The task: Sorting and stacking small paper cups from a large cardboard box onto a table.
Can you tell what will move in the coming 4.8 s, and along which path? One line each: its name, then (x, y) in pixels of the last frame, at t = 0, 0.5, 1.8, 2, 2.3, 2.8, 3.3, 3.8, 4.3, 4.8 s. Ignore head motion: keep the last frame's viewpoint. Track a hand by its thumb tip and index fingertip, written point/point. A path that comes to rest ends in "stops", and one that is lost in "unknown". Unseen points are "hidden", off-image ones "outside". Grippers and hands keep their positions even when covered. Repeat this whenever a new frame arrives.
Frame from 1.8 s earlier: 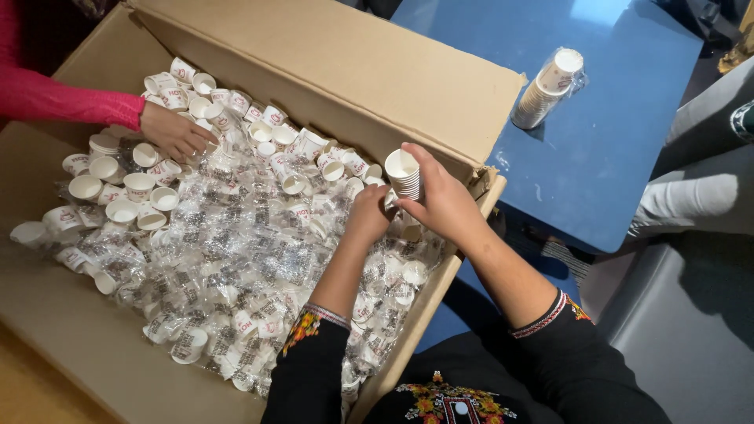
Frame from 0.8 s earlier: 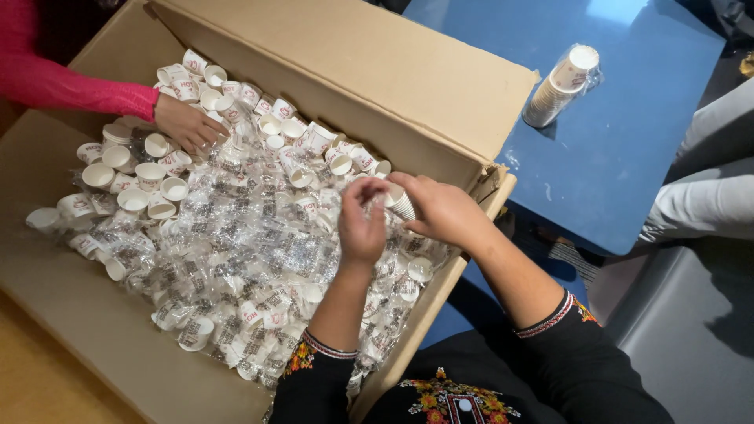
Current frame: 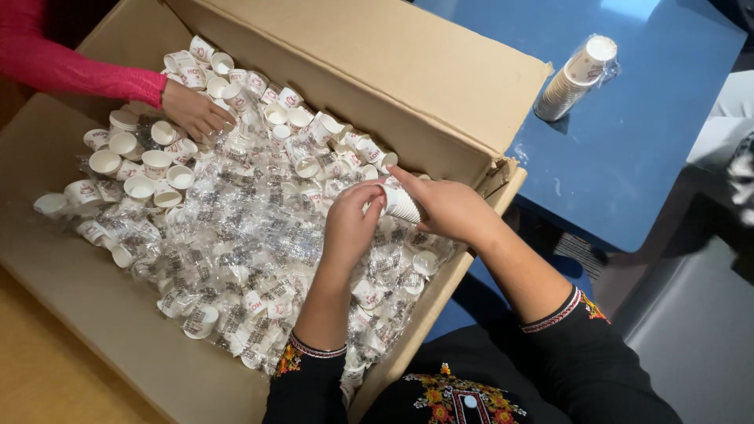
stack of nested white paper cups: (404, 204) (399, 205) (417, 168) (416, 168) (416, 168) (397, 192) (408, 179) (409, 183) (405, 201) (417, 168)
small white paper cup: hidden hidden (383, 210) (380, 205) (335, 173) (382, 184) hidden hidden hidden hidden
small white paper cup: hidden hidden hidden hidden hidden hidden (384, 186) (376, 206) (388, 184) hidden
left hand: (381, 198)/(383, 191) (388, 194)/(387, 188) (378, 202)/(372, 199) (373, 199)/(369, 196) (325, 180)/(321, 168) (372, 176)/(374, 166) (382, 198)/(377, 183) (377, 192)/(364, 177) (387, 181)/(376, 170) (402, 217)/(393, 197)
right hand: (423, 231)/(394, 168) (414, 235)/(381, 183) (416, 204)/(417, 142) (416, 204)/(416, 141) (417, 203)/(419, 133) (417, 222)/(392, 157) (416, 210)/(406, 148) (420, 214)/(407, 152) (417, 233)/(396, 156) (414, 204)/(424, 135)

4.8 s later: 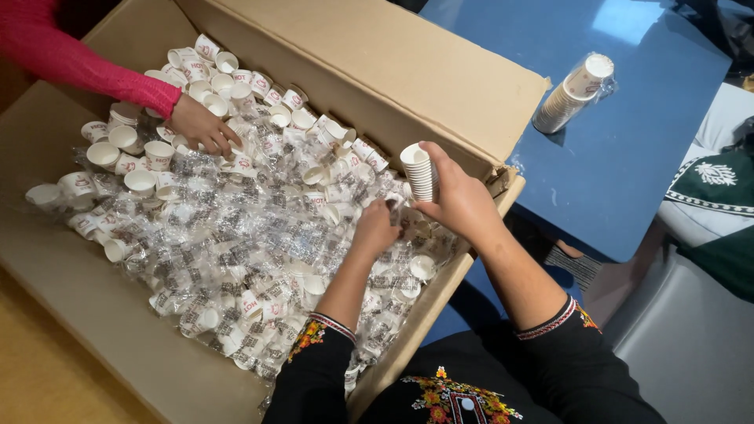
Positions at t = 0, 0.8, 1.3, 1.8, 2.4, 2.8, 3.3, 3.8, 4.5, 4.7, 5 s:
stack of nested white paper cups: (419, 173) (418, 176) (413, 180) (407, 202) (410, 182) (404, 201) (415, 180) stops
small white paper cup: hidden hidden hidden hidden (389, 197) (364, 183) hidden hidden hidden hidden hidden
left hand: (400, 221)/(393, 202) (395, 206)/(390, 195) (395, 200)/(381, 190) (398, 194)/(392, 183) (390, 211)/(394, 201) (358, 189)/(351, 186) (382, 185)/(380, 183) (405, 214)/(394, 212) (436, 233)/(429, 221) (431, 206)/(426, 188) (456, 211)/(453, 188)
right hand: (416, 209)/(428, 141) (417, 212)/(423, 141) (416, 216)/(416, 144) (413, 234)/(402, 155) (417, 216)/(417, 145) (422, 231)/(401, 169) (412, 219)/(416, 147) (415, 215)/(423, 141) (418, 221)/(421, 145) stops

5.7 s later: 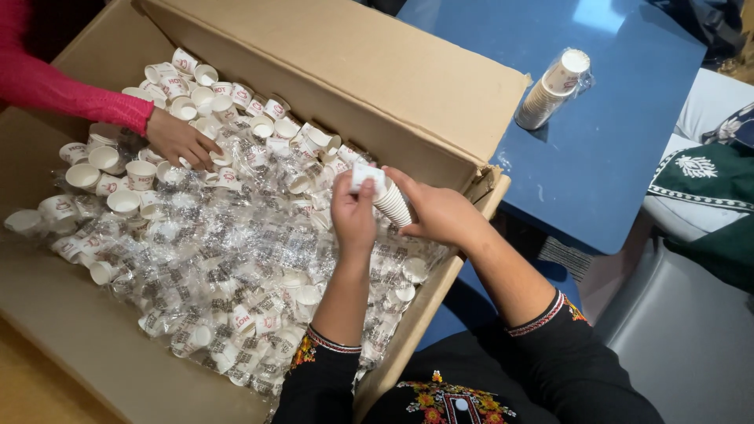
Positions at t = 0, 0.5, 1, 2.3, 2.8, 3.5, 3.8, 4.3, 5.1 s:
stack of nested white paper cups: (392, 204) (399, 192) (401, 188) (390, 212) (388, 210) (391, 184) (391, 183) (390, 206) (386, 198)
small white paper cup: (368, 180) (388, 179) hidden hidden hidden hidden hidden hidden hidden
left hand: (361, 179)/(358, 176) (393, 197)/(392, 185) (404, 237)/(401, 232) (347, 188)/(349, 171) (366, 197)/(353, 161) (374, 245)/(375, 245) (370, 220)/(367, 206) (377, 210)/(376, 202) (383, 245)/(379, 239)
right hand: (402, 239)/(387, 169) (403, 229)/(393, 159) (404, 224)/(404, 153) (411, 239)/(379, 184) (414, 223)/(374, 179) (400, 220)/(394, 150) (400, 221)/(393, 150) (412, 231)/(377, 175) (401, 231)/(386, 164)

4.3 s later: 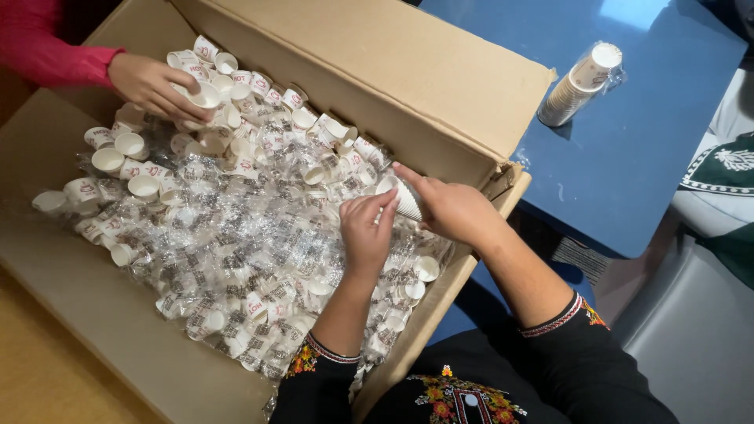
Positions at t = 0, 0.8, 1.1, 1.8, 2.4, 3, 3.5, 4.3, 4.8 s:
stack of nested white paper cups: (406, 199) (403, 190) (403, 190) (405, 191) (404, 192) (405, 192) (408, 185) (427, 163) (417, 171)
left hand: (393, 202)/(393, 194) (396, 238)/(393, 232) (398, 236)/(386, 232) (390, 239)/(389, 229) (397, 245)/(380, 233) (396, 227)/(387, 229) (401, 229)/(391, 225) (393, 236)/(390, 218) (362, 187)/(356, 168)
right hand: (427, 225)/(395, 167) (417, 225)/(404, 156) (416, 227)/(404, 157) (422, 225)/(407, 156) (422, 228)/(405, 160) (423, 226)/(405, 159) (421, 225)/(405, 154) (422, 201)/(444, 123) (419, 204)/(431, 127)

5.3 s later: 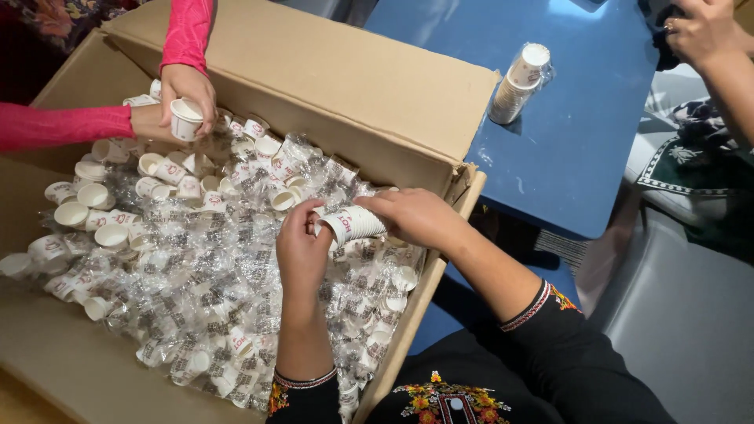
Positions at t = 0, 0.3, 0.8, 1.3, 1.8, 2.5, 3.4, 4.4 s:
stack of nested white paper cups: (365, 221) (365, 219) (363, 220) (360, 220) (365, 223) (381, 173) (385, 172) (408, 154)
small white paper cup: (335, 225) (334, 231) (328, 232) (322, 236) (341, 234) hidden hidden hidden
left hand: (331, 223)/(325, 210) (322, 227)/(320, 224) (315, 230)/(311, 221) (308, 237)/(309, 223) (331, 233)/(343, 216) (346, 227)/(338, 209) (375, 244)/(369, 235) (353, 213)/(338, 198)
right hand: (393, 228)/(358, 200) (394, 228)/(360, 200) (390, 230)/(359, 197) (390, 229)/(360, 197) (393, 234)/(351, 195) (381, 207)/(390, 142) (383, 206)/(396, 138) (396, 180)/(446, 118)

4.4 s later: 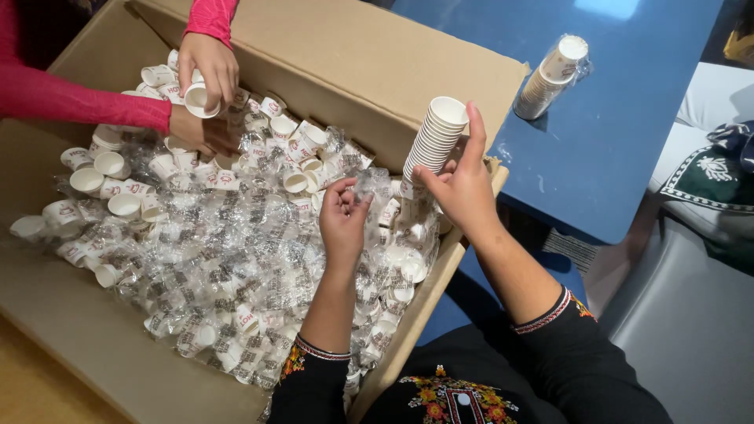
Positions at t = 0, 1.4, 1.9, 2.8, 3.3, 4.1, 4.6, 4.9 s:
stack of nested white paper cups: (435, 141) (427, 160) (429, 156) (436, 151) (421, 164) (431, 155) (439, 150) (438, 150)
left hand: (371, 198)/(356, 182) (366, 196)/(356, 167) (382, 205)/(388, 189) (389, 204)/(389, 206) (385, 198)/(382, 195) (393, 199)/(359, 166) (399, 211)/(370, 166) (399, 209)/(373, 176)
right hand: (420, 168)/(479, 107) (425, 172)/(467, 104) (428, 166)/(473, 107) (432, 162)/(490, 106) (419, 185)/(465, 109) (421, 176)/(476, 112) (427, 168)/(490, 110) (427, 170)/(490, 111)

